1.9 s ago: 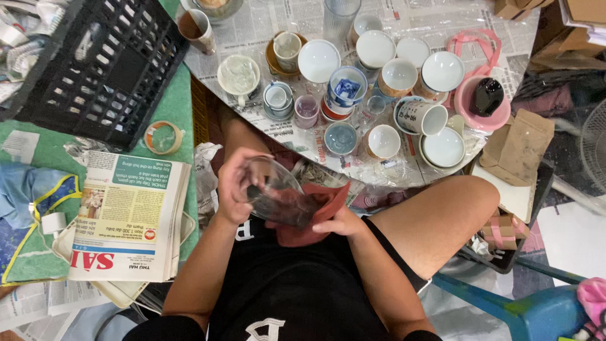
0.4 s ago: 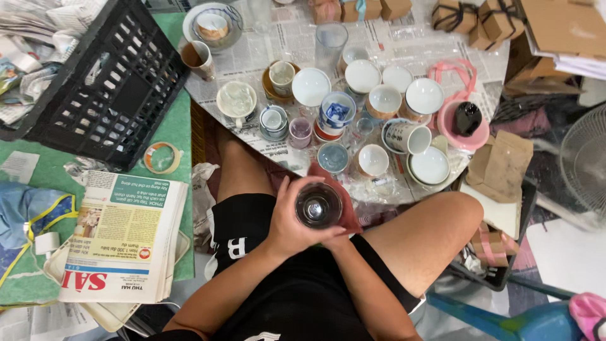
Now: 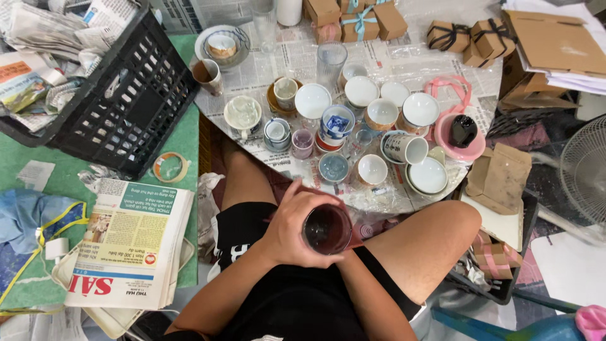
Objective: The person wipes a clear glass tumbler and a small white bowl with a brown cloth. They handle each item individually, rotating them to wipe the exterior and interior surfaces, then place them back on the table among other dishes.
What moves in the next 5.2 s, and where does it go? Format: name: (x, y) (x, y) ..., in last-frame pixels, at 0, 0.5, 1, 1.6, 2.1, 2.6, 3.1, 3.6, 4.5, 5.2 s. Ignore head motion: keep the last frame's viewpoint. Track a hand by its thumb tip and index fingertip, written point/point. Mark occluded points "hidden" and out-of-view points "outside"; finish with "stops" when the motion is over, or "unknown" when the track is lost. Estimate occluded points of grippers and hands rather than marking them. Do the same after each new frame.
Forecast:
smooth curved clear glass: (327, 228) (291, 254) (296, 211) (302, 198) (242, 117) outside (300, 7) (293, 4) hidden (272, 42)
ribbed clear glass tumbler: (330, 64) (330, 64) (330, 64) (330, 64) (330, 64) (330, 64) (330, 64) (330, 64) (316, 19) (280, 201)
reddish-brown cloth: (339, 220) (322, 250) (330, 220) (354, 207) (324, 209) (298, 183) (306, 198) (307, 190) (326, 176) (325, 197)
left hand: (338, 259)/(333, 203) (277, 292)/(314, 229) (296, 245)/(283, 180) (288, 211)/(287, 176) (219, 118)/(232, 81) outside (307, 19)/outside (299, 10)/outside (320, 29)/outside (272, 196)/(274, 162)
right hand: (327, 218)/(315, 197) (332, 249)/(300, 222) (337, 209)/(319, 198) (351, 213)/(343, 180) (349, 208)/(322, 190) (320, 189)/(281, 180) (340, 199)/(316, 196) (336, 194)/(316, 189) (329, 179)/(314, 157) (317, 235)/(302, 205)

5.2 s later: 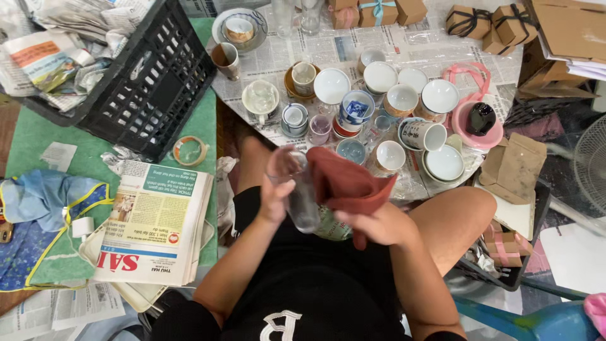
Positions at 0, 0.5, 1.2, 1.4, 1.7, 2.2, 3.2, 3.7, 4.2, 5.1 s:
ribbed clear glass tumbler: (295, 188) (301, 204) (311, 231) (306, 201) (296, 183) (303, 183) (330, 196) (314, 178) (343, 209) (329, 187)
reddish-brown cloth: (347, 185) (275, 203) (314, 175) (367, 190) (321, 221) (314, 208) (322, 246) (332, 199) (308, 253) (342, 208)
left hand: (290, 183)/(290, 149) (284, 182)/(296, 167) (318, 189)/(322, 165) (280, 171)/(301, 151) (288, 177)/(308, 159) (301, 190)/(296, 155) (317, 208)/(336, 168) (325, 200)/(306, 151) (329, 238)/(364, 181) (347, 208)/(332, 160)
right hand: (340, 224)/(324, 193) (297, 234)/(287, 202) (355, 166)/(361, 164) (404, 176)/(417, 173) (334, 186)/(336, 174) (300, 230)/(317, 169) (345, 234)/(328, 190) (310, 219)/(324, 175) (333, 241)/(321, 205) (320, 219)/(337, 180)

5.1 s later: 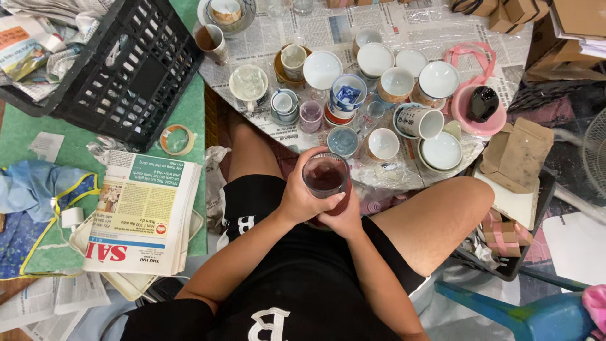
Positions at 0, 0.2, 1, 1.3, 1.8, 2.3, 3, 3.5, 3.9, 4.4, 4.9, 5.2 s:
ribbed clear glass tumbler: (326, 178) (321, 176) (327, 195) (322, 189) (316, 190) (322, 195) (321, 190) (319, 184) (310, 184) (309, 187) (307, 192) (298, 194)
reddish-brown cloth: (338, 199) (343, 184) (359, 199) (357, 195) (356, 195) (356, 197) (358, 197) (354, 193) (347, 195) (324, 187) (323, 200) (297, 234)
left hand: (340, 197)/(326, 149) (338, 195)/(322, 148) (318, 225)/(313, 168) (323, 213)/(300, 175) (305, 215)/(292, 175) (303, 222)/(312, 174) (315, 222)/(297, 166) (309, 202)/(290, 170) (309, 196)/(293, 159) (324, 207)/(306, 167) (319, 211)/(308, 167) (301, 212)/(305, 159)
right hand: (315, 210)/(333, 170) (313, 199)/(339, 163) (366, 193)/(364, 175) (370, 186)/(371, 171) (362, 195)/(368, 171) (369, 183)/(355, 169) (373, 187)/(364, 174) (362, 193)/(371, 172) (348, 198)/(362, 169) (308, 213)/(331, 163) (303, 231)/(303, 174) (326, 240)/(294, 203)

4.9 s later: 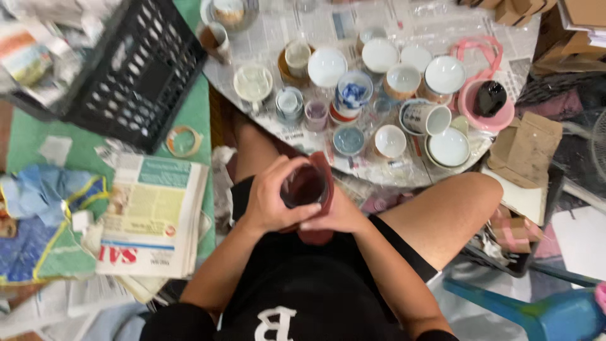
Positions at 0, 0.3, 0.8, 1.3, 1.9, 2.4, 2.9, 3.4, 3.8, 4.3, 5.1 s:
ribbed clear glass tumbler: (304, 187) (295, 189) (315, 180) (306, 174) (311, 168) (318, 191) (308, 191) (321, 198) (332, 199) (332, 199) (304, 210)
reddish-brown cloth: (320, 194) (295, 229) (293, 240) (295, 229) (304, 220) (332, 193) (322, 192) (332, 193) (343, 190) (346, 193) (321, 199)
left hand: (316, 206)/(305, 161) (298, 207)/(301, 153) (307, 208)/(332, 153) (311, 191)/(319, 149) (327, 191)/(315, 148) (330, 226)/(337, 168) (321, 212)/(330, 178) (338, 205)/(342, 182) (349, 207)/(351, 181) (351, 204)/(351, 181) (318, 217)/(323, 192)
right hand: (300, 225)/(300, 168) (324, 235)/(292, 198) (326, 221)/(305, 175) (306, 219)/(300, 179) (303, 203)/(313, 169) (306, 202)/(320, 167) (306, 210)/(308, 179) (311, 202)/(316, 179) (319, 194)/(324, 171) (320, 190)/(324, 168) (306, 216)/(307, 178)

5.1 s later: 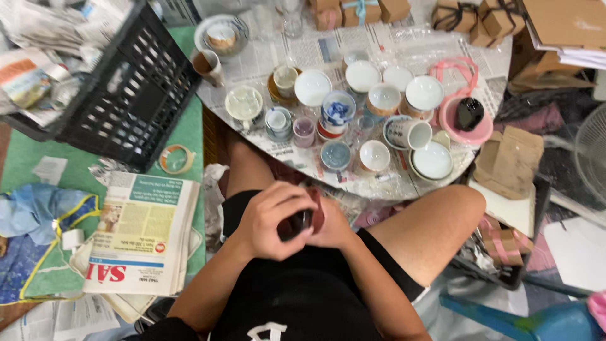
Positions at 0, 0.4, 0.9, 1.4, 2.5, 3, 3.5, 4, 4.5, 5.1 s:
ribbed clear glass tumbler: (296, 223) (297, 235) (303, 220) (302, 199) (302, 195) (307, 202) (303, 194) (314, 204) (328, 195) (324, 209)
reddish-brown cloth: (314, 213) (319, 247) (299, 241) (302, 222) (322, 197) (292, 237) (301, 223) (329, 216) (332, 211) (336, 206)
left hand: (308, 228)/(311, 203) (298, 254)/(315, 231) (312, 228)/(322, 208) (311, 206)/(316, 185) (310, 215)/(310, 171) (309, 224)/(321, 166) (312, 206)/(305, 161) (312, 231)/(305, 168) (328, 222)/(316, 172) (333, 241)/(349, 195)
right hand: (300, 230)/(300, 193) (333, 260)/(296, 234) (312, 252)/(289, 214) (295, 234)/(292, 197) (303, 215)/(314, 178) (307, 244)/(298, 197) (295, 228)/(304, 184) (307, 234)/(319, 193) (313, 213)/(325, 183) (313, 217)/(324, 186)

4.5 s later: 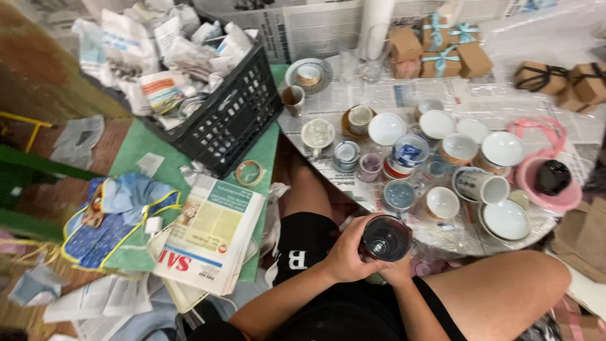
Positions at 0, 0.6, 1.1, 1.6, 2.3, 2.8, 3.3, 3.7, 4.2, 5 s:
ribbed clear glass tumbler: (385, 239) (381, 251) (391, 249) (397, 254) (382, 266) (382, 272) (376, 249) (378, 238) (374, 239) (365, 245)
reddish-brown cloth: (387, 256) (392, 252) (400, 252) (409, 251) (396, 269) (389, 298) (382, 276) (392, 243) (394, 243) (364, 276)
left hand: (386, 264)/(379, 212) (394, 284)/(415, 238) (402, 267)/(414, 235) (417, 274)/(423, 241) (390, 292)/(417, 259) (385, 300)/(417, 272) (383, 272)/(404, 244) (391, 252)/(394, 220) (387, 254)/(391, 225) (371, 257)/(387, 228)
right hand: (365, 255)/(380, 227) (366, 259)/(381, 229) (371, 251)/(382, 234) (415, 246)/(396, 228) (374, 287)/(375, 236) (405, 307)/(370, 263) (373, 280)/(365, 239) (370, 253)/(378, 227) (361, 259)/(376, 225) (363, 281)/(356, 242)

